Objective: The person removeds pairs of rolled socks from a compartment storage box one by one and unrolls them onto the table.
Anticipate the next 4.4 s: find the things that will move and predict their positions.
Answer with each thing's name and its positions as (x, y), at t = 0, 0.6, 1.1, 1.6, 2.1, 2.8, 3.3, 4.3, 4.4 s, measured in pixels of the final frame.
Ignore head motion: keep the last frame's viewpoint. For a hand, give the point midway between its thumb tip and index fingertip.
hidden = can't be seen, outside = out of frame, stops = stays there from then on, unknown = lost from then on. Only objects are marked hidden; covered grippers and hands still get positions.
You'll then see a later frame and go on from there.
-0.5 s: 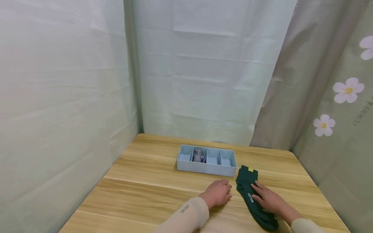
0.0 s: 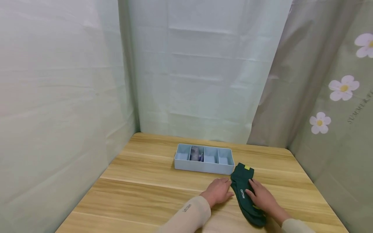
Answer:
dark green sock with yellow marks: (247, 194) (250, 193) (251, 193) (251, 191) (252, 192) (252, 192) (255, 194) (268, 195) (270, 197)
right hand: (242, 187) (246, 187) (246, 186) (245, 187) (246, 184) (247, 185) (250, 185) (263, 190) (265, 192)

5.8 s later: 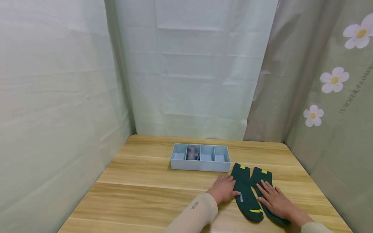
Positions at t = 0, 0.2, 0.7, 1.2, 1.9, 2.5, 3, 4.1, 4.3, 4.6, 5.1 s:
dark green sock with yellow marks: (268, 194) (265, 194) (261, 184) stops
left hand: (232, 188) (233, 191) (233, 189) (227, 182) (210, 159) (189, 148) (185, 146) (188, 150) stops
right hand: (252, 193) (251, 193) (251, 188) (245, 170) (226, 160) (219, 156) stops

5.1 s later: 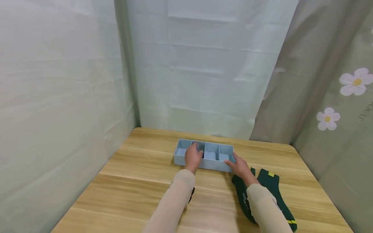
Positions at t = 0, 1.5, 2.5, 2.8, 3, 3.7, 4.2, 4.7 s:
pair of gray socks with blue logo: (200, 149) (200, 145) (201, 146) (201, 147) (201, 147) (200, 145) (204, 142) (214, 147)
left hand: (194, 148) (194, 152) (194, 151) (195, 149) (195, 147) (194, 138) (200, 135) (209, 139)

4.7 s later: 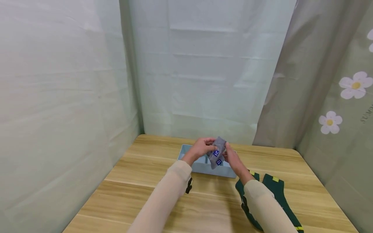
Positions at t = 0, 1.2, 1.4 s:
pair of gray socks with blue logo: (217, 152) (206, 163) hidden
left hand: (212, 145) (200, 155) unknown
right hand: (219, 144) (207, 149) unknown

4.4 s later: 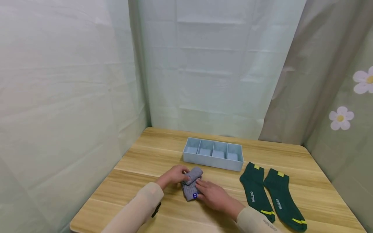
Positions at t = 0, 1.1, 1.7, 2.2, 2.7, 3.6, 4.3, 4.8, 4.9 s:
pair of gray socks with blue logo: (192, 183) (190, 183) (189, 181) (189, 182) (187, 180) stops
left hand: (183, 178) (180, 175) (176, 172) (178, 174) (174, 172) (175, 169) (167, 167) stops

